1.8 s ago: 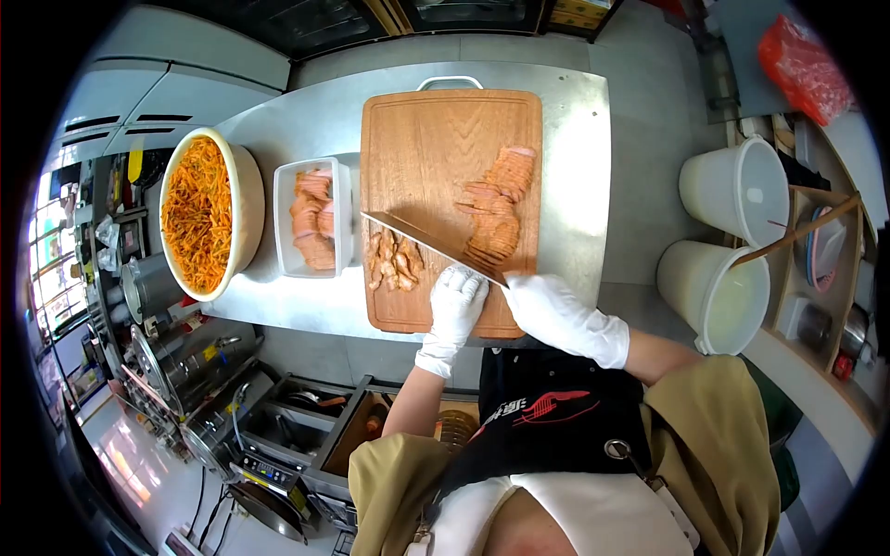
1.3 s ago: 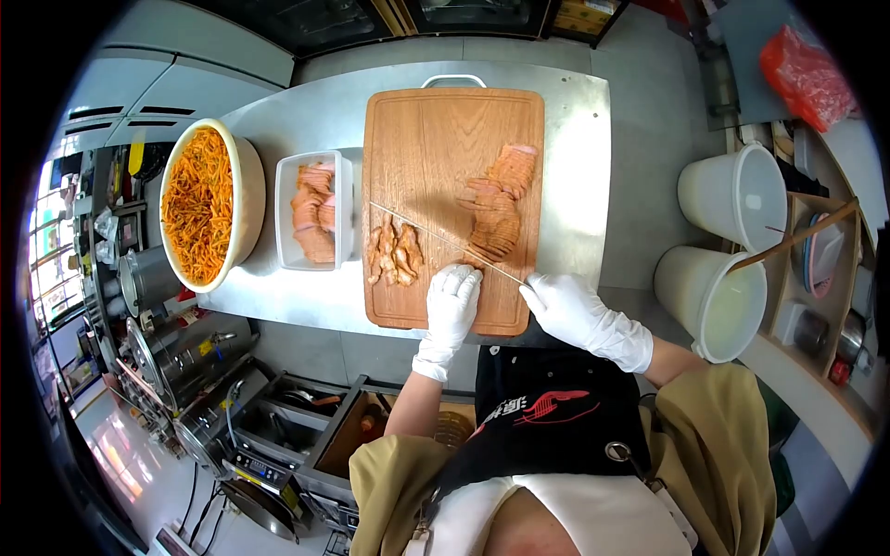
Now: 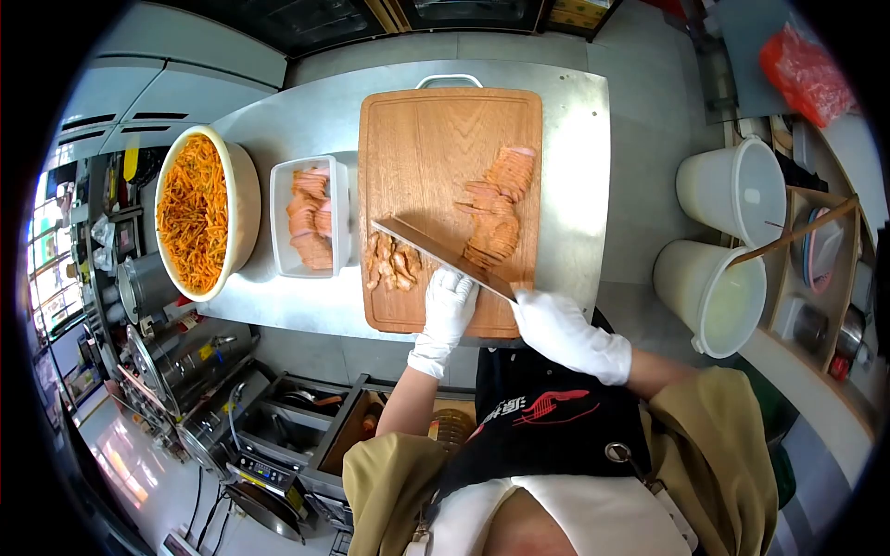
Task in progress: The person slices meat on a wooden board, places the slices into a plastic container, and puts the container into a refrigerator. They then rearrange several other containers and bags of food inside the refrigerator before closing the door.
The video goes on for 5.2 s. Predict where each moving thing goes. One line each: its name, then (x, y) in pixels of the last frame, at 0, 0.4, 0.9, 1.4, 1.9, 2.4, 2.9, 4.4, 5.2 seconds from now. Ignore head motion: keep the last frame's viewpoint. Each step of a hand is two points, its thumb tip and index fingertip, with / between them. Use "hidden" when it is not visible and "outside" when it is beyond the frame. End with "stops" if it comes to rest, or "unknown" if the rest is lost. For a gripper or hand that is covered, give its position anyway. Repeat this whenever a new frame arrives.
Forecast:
steel cleaver with wooden handle: (459, 264) (470, 253) (476, 265) (476, 270) (529, 225) (588, 219) (577, 225) (524, 244) (520, 241)
left hand: (472, 282)/(476, 272) (465, 291)/(466, 285) (466, 283)/(466, 278) (467, 284)/(468, 277) (431, 271)/(430, 258) (463, 227)/(440, 194) (471, 222)/(470, 199) (525, 243)/(494, 185) (513, 197)/(480, 146)
right hand: (521, 308)/(528, 309) (526, 295)/(537, 296) (538, 310)/(548, 312) (535, 311)/(547, 313) (578, 287)/(578, 305) (605, 268)/(594, 286) (588, 271)/(577, 288) (523, 294)/(514, 310) (521, 290)/(512, 306)

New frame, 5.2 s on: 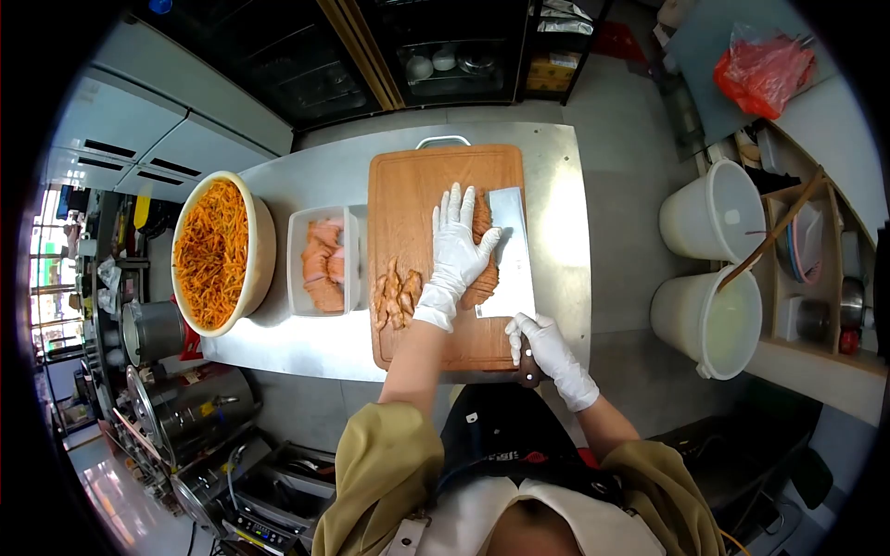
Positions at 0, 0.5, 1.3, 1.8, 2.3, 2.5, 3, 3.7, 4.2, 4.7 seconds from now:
steel cleaver with wooden handle: (513, 271) (509, 270) (508, 281) (378, 300) (323, 293) (319, 290) (315, 281) (324, 280) (337, 284) (340, 295)
bunch of meat slices: (481, 246) (481, 249) (482, 255) (346, 281) (307, 269) (308, 264) (296, 260) (323, 249) stops
left hand: (502, 230)/(472, 190) (491, 220)/(470, 193) (496, 218)/(481, 195) (348, 231)/(337, 209) (316, 233)/(317, 216) (319, 228)/(324, 215) (290, 220)/(311, 212) (328, 234)/(328, 212) (293, 243)/(294, 220) (312, 254)/(318, 233)
right hand: (518, 315)/(511, 332) (512, 314)/(505, 332) (507, 319)/(499, 336) (386, 342)/(381, 362) (322, 330)/(313, 347) (314, 327)/(306, 342) (310, 318)/(306, 332) (321, 323)/(322, 337) (337, 345)/(340, 360) (348, 351)/(345, 366)

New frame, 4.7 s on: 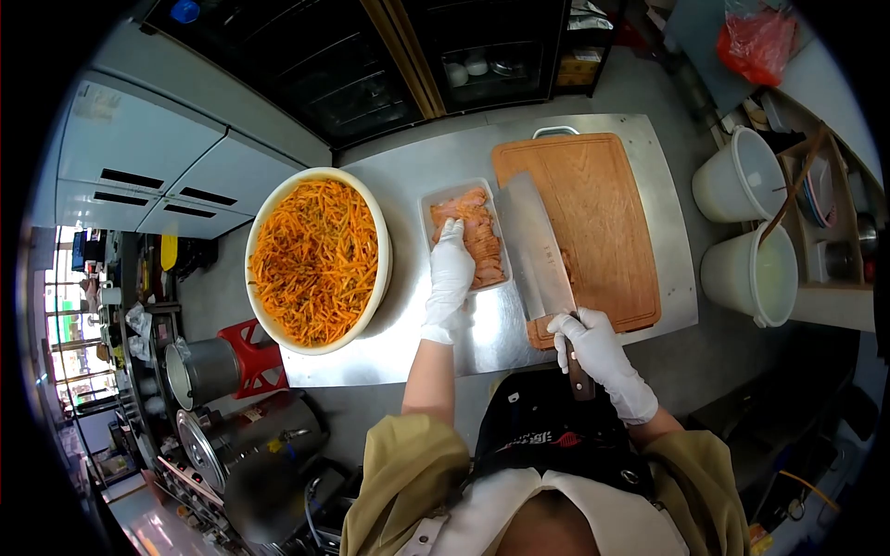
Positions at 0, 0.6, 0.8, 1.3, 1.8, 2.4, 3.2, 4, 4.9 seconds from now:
steel cleaver with wooden handle: (542, 264) (567, 270) (578, 273) (631, 290) (642, 300) (602, 315) (589, 310) (520, 282) (600, 272)
pile of small meat scraps: (566, 267) (566, 267) (566, 267) (566, 267) (566, 267) (566, 267) (554, 258) (456, 237) (454, 232)
single small meat slice: hidden (457, 305) (458, 306) (449, 270) hidden hidden hidden hidden hidden
left hand: (454, 242)/(455, 221) (442, 324)/(431, 314) (459, 312)/(446, 302) (449, 279)/(453, 269) (453, 278)/(455, 269) (558, 300)/(547, 270) (578, 278)/(559, 247) (471, 231)/(454, 216) (500, 292)/(518, 260)
right hand: (559, 318)/(554, 335) (589, 325)/(579, 338) (598, 328)/(591, 340) (643, 342)/(637, 350) (655, 351)/(647, 360) (617, 359)/(611, 368) (597, 364)/(592, 376) (545, 327)/(543, 341) (619, 317)/(610, 329)

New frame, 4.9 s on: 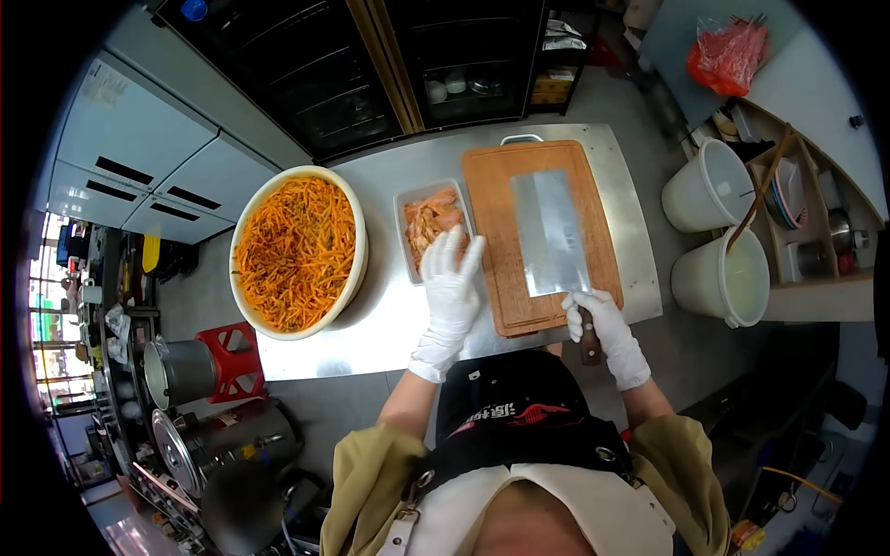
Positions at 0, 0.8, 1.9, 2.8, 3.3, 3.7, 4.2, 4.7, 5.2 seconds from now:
steel cleaver with wooden handle: (556, 253) (613, 240) (582, 242) (503, 247) (487, 262) (559, 210) (567, 218) (560, 219) (560, 219)
left hand: (464, 271)/(479, 240) (468, 223)/(468, 208) (520, 225)/(508, 201) (436, 250)/(443, 224) (361, 234)/(401, 224) (388, 258)/(403, 257) (392, 382)/(401, 373) (517, 522)/(515, 517) (624, 544)/(622, 541)
right hand: (576, 295)/(569, 306) (626, 280)/(616, 292) (613, 267)/(614, 279) (544, 283)/(543, 299) (527, 302)/(526, 316) (582, 255)/(593, 259) (588, 261)/(597, 248) (493, 378)/(487, 376) (549, 509)/(548, 511)

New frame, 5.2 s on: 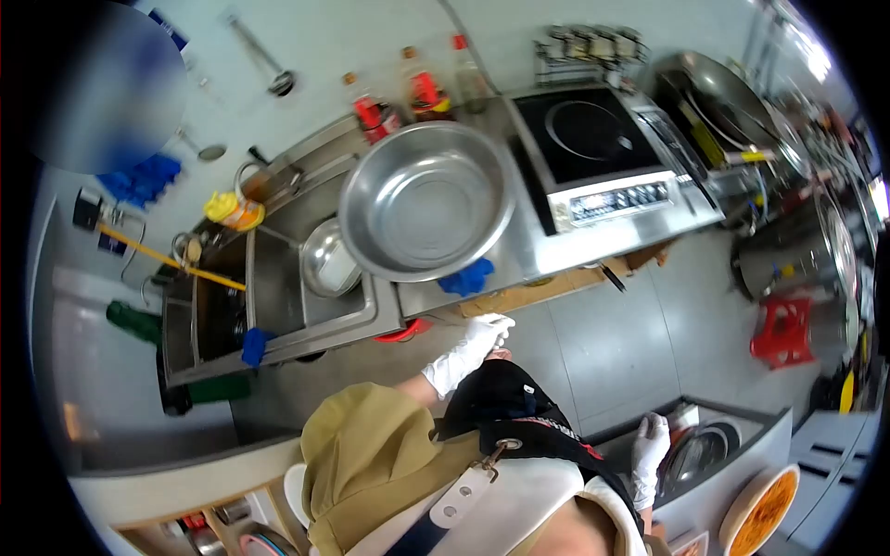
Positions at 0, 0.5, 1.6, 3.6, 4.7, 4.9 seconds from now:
translucent white plastic lid: (335, 268) (335, 268) (338, 250) (588, 440) outside outside
left hand: (510, 321)/(513, 326) (306, 292)/(307, 292) (319, 257)/(319, 258) (615, 387)/(622, 379) outside (694, 555)/(690, 553)
right hand: (648, 420)/(648, 416) (554, 340)/(555, 341) (397, 347)/(404, 348) (595, 473)/(594, 471) outside outside

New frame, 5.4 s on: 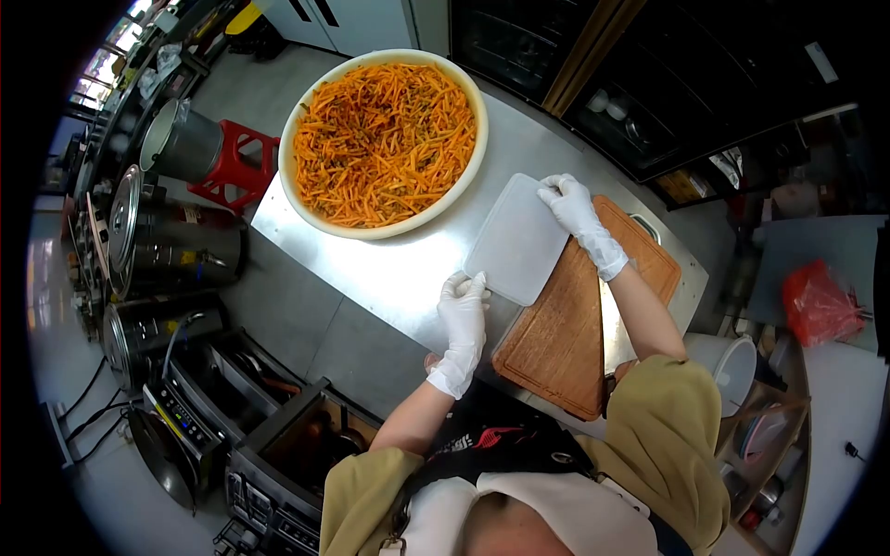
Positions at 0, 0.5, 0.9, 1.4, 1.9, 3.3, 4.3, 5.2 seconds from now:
rectangular plastic container: (513, 245) (515, 251) (420, 321) (260, 343) (194, 220) (278, 15) (281, 20) (276, 23)
translucent white plastic lid: (517, 239) (514, 250) (403, 329) (232, 353) (171, 221) (264, 4) (269, 13) (266, 17)
white refrigerator door: (295, 19) (295, 19) (295, 19) (295, 19) (295, 19) (295, 19) (242, 29) (229, 35)
left hand: (480, 275)/(471, 276) (462, 278)/(465, 285) (349, 333)/(353, 342) (202, 346)/(205, 351) (142, 251)/(165, 246) outside (201, 44)/(208, 41) (259, 20)/(264, 24)
right hand: (541, 193)/(544, 186) (533, 203)/(542, 205) (437, 293)/(448, 293) (241, 333)/(249, 315) (174, 201)/(189, 192) outside/(273, 3) (271, 4)/(277, 8) (272, 13)/(275, 16)

